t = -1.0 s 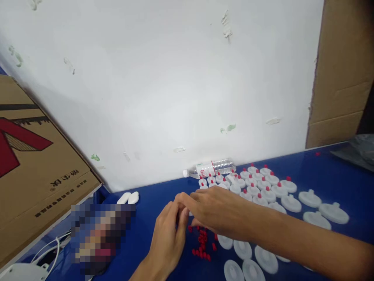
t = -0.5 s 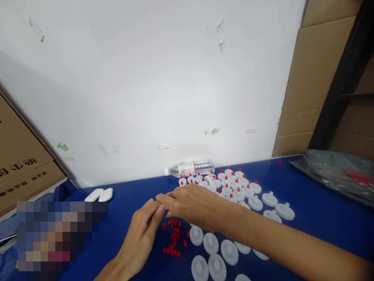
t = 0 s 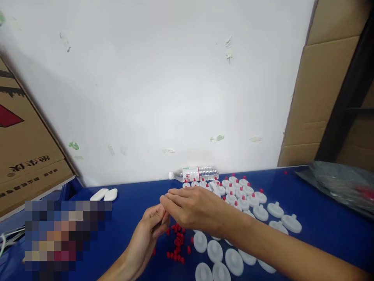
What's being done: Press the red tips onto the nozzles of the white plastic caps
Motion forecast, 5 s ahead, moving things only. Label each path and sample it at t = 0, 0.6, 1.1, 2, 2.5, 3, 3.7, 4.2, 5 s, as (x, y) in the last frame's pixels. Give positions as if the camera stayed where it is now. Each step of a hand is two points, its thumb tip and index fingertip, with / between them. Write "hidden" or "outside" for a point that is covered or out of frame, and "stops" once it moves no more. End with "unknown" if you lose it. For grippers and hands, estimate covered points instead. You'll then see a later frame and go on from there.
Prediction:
white plastic cap: hidden hidden hidden (197, 191) (197, 179) (193, 180) (192, 183) (191, 183) hidden
left hand: (169, 203)/(163, 224) (172, 213)/(167, 226) (168, 211)/(173, 210) (157, 228)/(169, 189) (160, 226)/(168, 191) (158, 228)/(169, 194) (158, 228)/(169, 195) (173, 214)/(169, 197) (174, 210)/(172, 216)
right hand: (171, 202)/(170, 208) (190, 189)/(191, 188) (190, 185)/(191, 190) (197, 186)/(198, 191) (195, 177)/(192, 177) (195, 178)/(187, 179) (194, 182)/(187, 184) (193, 184)/(188, 187) (181, 203)/(156, 205)

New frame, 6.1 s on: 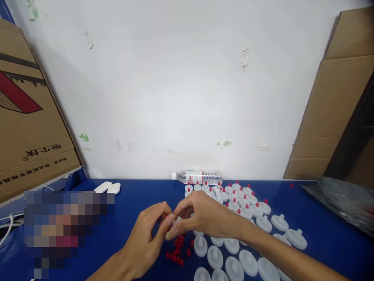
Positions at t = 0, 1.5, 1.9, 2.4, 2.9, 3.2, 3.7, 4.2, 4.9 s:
white plastic cap: (188, 194) (188, 194) (188, 194) (181, 211) (191, 190) (186, 196) stops
white plastic cap: hidden hidden hidden hidden hidden hidden hidden (196, 193) (182, 214)
left hand: (172, 214)/(167, 232) (172, 214)/(169, 225) (172, 209)/(170, 224) (172, 205)/(170, 217) (164, 198)/(157, 218) (172, 210)/(168, 221) (171, 211)/(169, 223) (166, 201)/(168, 219) (174, 209)/(174, 218)
right hand: (166, 244)/(176, 235) (190, 192)/(187, 190) (187, 200)/(182, 196) (179, 220)/(173, 211) (189, 193)/(182, 194) (187, 197)/(181, 196) (194, 189)/(194, 193) (194, 187)/(194, 194) (177, 226)/(179, 214)

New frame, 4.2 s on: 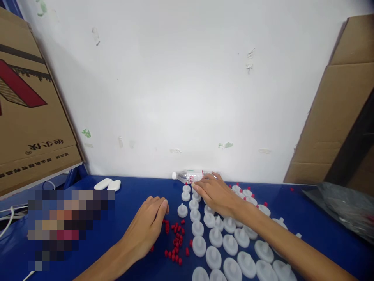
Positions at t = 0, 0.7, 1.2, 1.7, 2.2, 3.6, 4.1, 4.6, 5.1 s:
white plastic cap: (196, 193) (182, 214) (185, 196) (197, 198) stops
white plastic cap: (186, 188) (186, 188) (186, 188) (186, 188) (184, 189) (183, 181) (184, 189) stops
white plastic cap: hidden hidden hidden hidden hidden hidden (203, 188) (200, 182) (176, 207)
left hand: (167, 200)/(167, 218) (174, 207)/(173, 217) (167, 197)/(160, 215) (168, 210)/(170, 216) (168, 206)/(170, 214) (169, 200)/(164, 214) (166, 209)/(171, 214) (167, 204)/(170, 213) (177, 211)/(175, 208)
right hand: (195, 187)/(194, 194) (177, 225)/(179, 213) (181, 205)/(179, 199) (194, 187)/(187, 184) (185, 189)/(182, 191) (185, 181)/(180, 182) (195, 183)/(196, 179) (197, 180)/(197, 178) (177, 212)/(157, 202)

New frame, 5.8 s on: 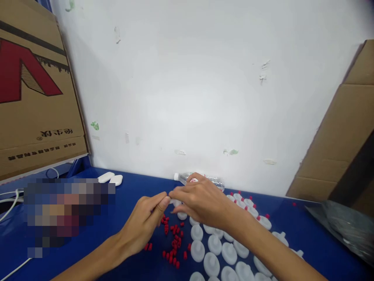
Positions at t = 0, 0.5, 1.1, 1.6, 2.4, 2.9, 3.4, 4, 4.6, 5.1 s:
white plastic cap: (176, 201) (206, 188) (203, 192) stops
white plastic cap: hidden hidden (212, 194) (213, 193) (184, 207) (179, 211) (179, 206) (194, 176) (180, 202) (179, 202)
left hand: (168, 198)/(160, 218) (170, 203)/(169, 212) (170, 211)/(173, 214) (169, 212)/(171, 219) (173, 207)/(175, 207) (172, 209)/(169, 227) (172, 203)/(165, 223) (171, 199)/(163, 214) (170, 206)/(169, 217) (170, 212)/(171, 217)
right hand: (176, 206)/(176, 200) (201, 185)/(203, 181) (207, 194)/(208, 187) (209, 194)/(208, 187) (179, 213)/(179, 196) (168, 224)/(169, 203) (166, 220)/(172, 208) (189, 177)/(189, 175) (181, 197)/(177, 197) (214, 188)/(216, 181)

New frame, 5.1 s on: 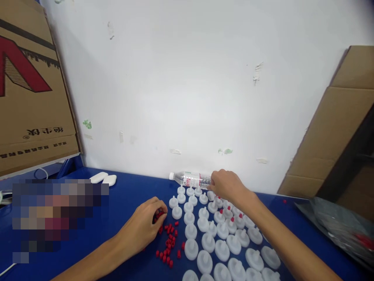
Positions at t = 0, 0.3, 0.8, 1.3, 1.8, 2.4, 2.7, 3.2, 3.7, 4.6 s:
white plastic cap: (212, 194) (209, 192) (179, 210) (177, 206) (188, 189) (202, 201) stops
white plastic cap: hidden hidden hidden hidden hidden hidden (216, 193) (214, 191) (203, 177) (192, 181)
left hand: (165, 212)/(167, 217) (164, 204)/(166, 213) (171, 207)/(172, 213) (170, 207)/(168, 211) (167, 202)/(162, 224) (170, 212)/(172, 216) (171, 213)/(172, 220) (170, 212)/(172, 220) (168, 208)/(172, 207) (161, 199)/(151, 221)
right hand: (209, 187)/(211, 181) (207, 190)/(209, 183) (183, 205)/(177, 208) (178, 208)/(176, 207) (193, 192)/(187, 194) (214, 187)/(214, 181) (214, 194)/(213, 189) (209, 192)/(209, 187) (200, 178)/(198, 177) (191, 181)/(188, 185)

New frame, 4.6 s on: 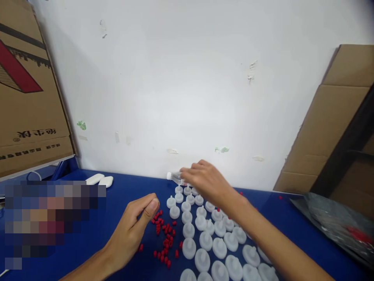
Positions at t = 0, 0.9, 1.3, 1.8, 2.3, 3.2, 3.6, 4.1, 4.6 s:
white plastic cap: (188, 180) (204, 194) stops
white plastic cap: hidden hidden hidden hidden hidden hidden (221, 194) (218, 189) (208, 174)
left hand: (157, 200)/(148, 222) (158, 211)/(170, 197) (153, 219)/(163, 180) (148, 227)/(166, 182) (147, 228)/(168, 185) (149, 226)/(169, 186) (148, 226)/(170, 187) stops
right hand: (188, 181)/(185, 184) (203, 189)/(202, 183) (202, 185)/(203, 180) unknown

